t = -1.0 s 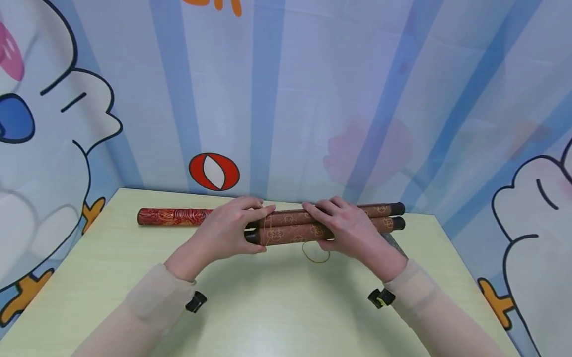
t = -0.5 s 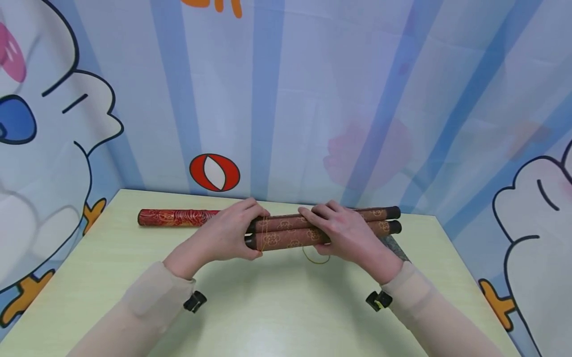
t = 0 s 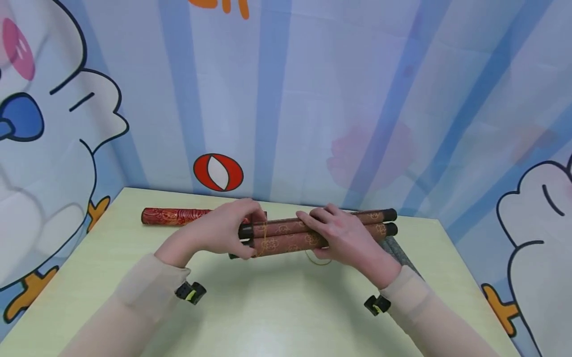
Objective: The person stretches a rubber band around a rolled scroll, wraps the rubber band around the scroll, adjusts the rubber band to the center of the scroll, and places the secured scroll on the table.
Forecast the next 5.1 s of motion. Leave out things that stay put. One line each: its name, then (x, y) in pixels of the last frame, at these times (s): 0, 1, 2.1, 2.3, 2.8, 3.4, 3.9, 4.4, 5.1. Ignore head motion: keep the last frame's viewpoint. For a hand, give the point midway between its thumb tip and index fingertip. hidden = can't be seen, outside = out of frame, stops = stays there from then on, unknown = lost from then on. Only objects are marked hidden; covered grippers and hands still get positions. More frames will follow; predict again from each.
reddish-brown rolled scroll: (317, 232) (330, 226) (331, 222) (328, 220) (325, 220) (320, 218) (317, 218) (322, 219) (315, 220)
left hand: (260, 231) (266, 221) (267, 209) (273, 208) (267, 209) (266, 203) (275, 210) (265, 205) (269, 210)
right hand: (303, 229) (312, 222) (310, 218) (308, 217) (304, 217) (301, 213) (300, 214) (302, 214) (296, 215)

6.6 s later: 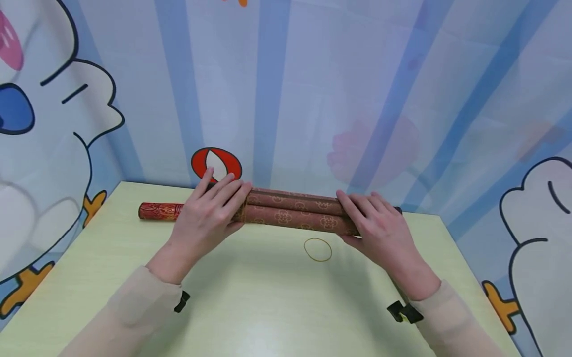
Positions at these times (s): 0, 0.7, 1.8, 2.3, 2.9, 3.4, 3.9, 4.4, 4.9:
reddish-brown rolled scroll: (302, 210) (296, 207) (297, 206) (296, 207) (291, 212) (291, 211) (291, 210) (287, 210) (283, 214)
left hand: (250, 201) (245, 199) (262, 197) (258, 200) (257, 206) (265, 205) (257, 202) (260, 203) (254, 209)
right hand: (335, 213) (329, 210) (332, 210) (330, 211) (325, 215) (327, 213) (326, 214) (324, 213) (321, 218)

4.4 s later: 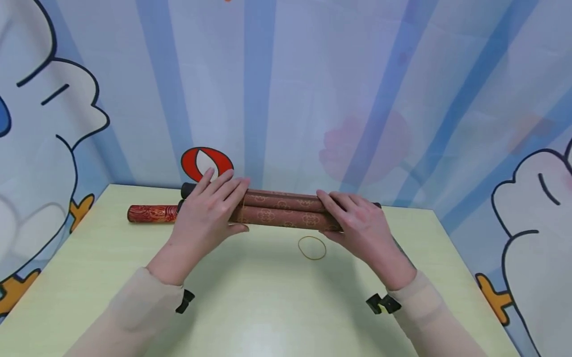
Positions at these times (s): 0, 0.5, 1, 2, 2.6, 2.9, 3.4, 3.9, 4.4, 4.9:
reddish-brown rolled scroll: (280, 209) (275, 213) (274, 216) (278, 217) (274, 217) (269, 216) stops

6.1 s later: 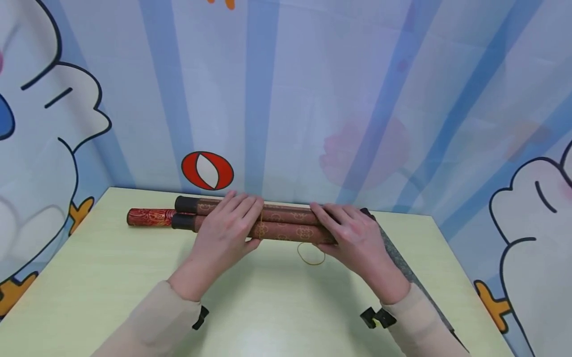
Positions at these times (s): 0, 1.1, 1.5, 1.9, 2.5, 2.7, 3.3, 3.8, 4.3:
reddish-brown rolled scroll: (270, 221) (262, 226) (264, 221) (259, 222) (264, 222) (262, 224) stops
yellow rubber band: hidden (255, 226) (257, 225) (259, 224) (262, 229) (265, 222) (264, 231) (268, 228) (267, 233)
left hand: (263, 218) (257, 222) (269, 218) (261, 218) (271, 220) (271, 222) (272, 221) (269, 224) (272, 226)

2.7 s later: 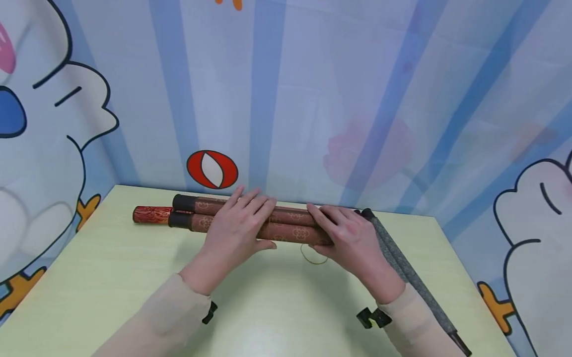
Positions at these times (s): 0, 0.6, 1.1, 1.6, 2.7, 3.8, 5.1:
reddish-brown rolled scroll: (266, 222) (266, 222) (267, 225) (264, 226) (248, 235) (232, 237) (226, 236)
yellow rubber band: (270, 220) (268, 229) (273, 226) (271, 231) (260, 236) (237, 234) (233, 235)
left hand: (274, 221) (275, 220) (273, 223) (276, 225) (262, 232) (244, 259) (258, 259)
right hand: (308, 223) (304, 223) (308, 226) (304, 227) (290, 234) (264, 234) (307, 231)

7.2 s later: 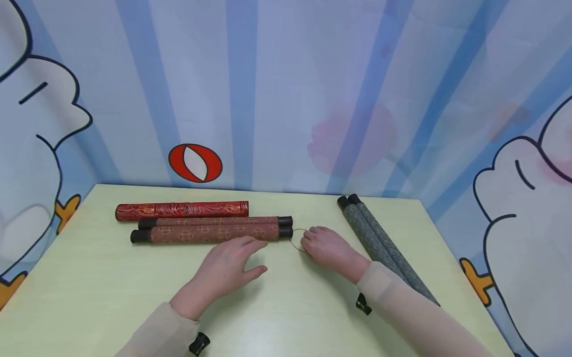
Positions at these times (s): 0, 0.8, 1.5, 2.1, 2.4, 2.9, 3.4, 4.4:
yellow rubber band: (302, 240) (313, 237) (311, 234) (299, 229) (293, 221) (285, 214) (281, 211) (273, 219)
left hand: (267, 250) (272, 249) (299, 235) (297, 216) (291, 207) (287, 200) (289, 202) (286, 211)
right hand: (304, 241) (316, 231) (309, 218) (303, 224) (300, 228) (292, 228) (300, 229) (362, 227)

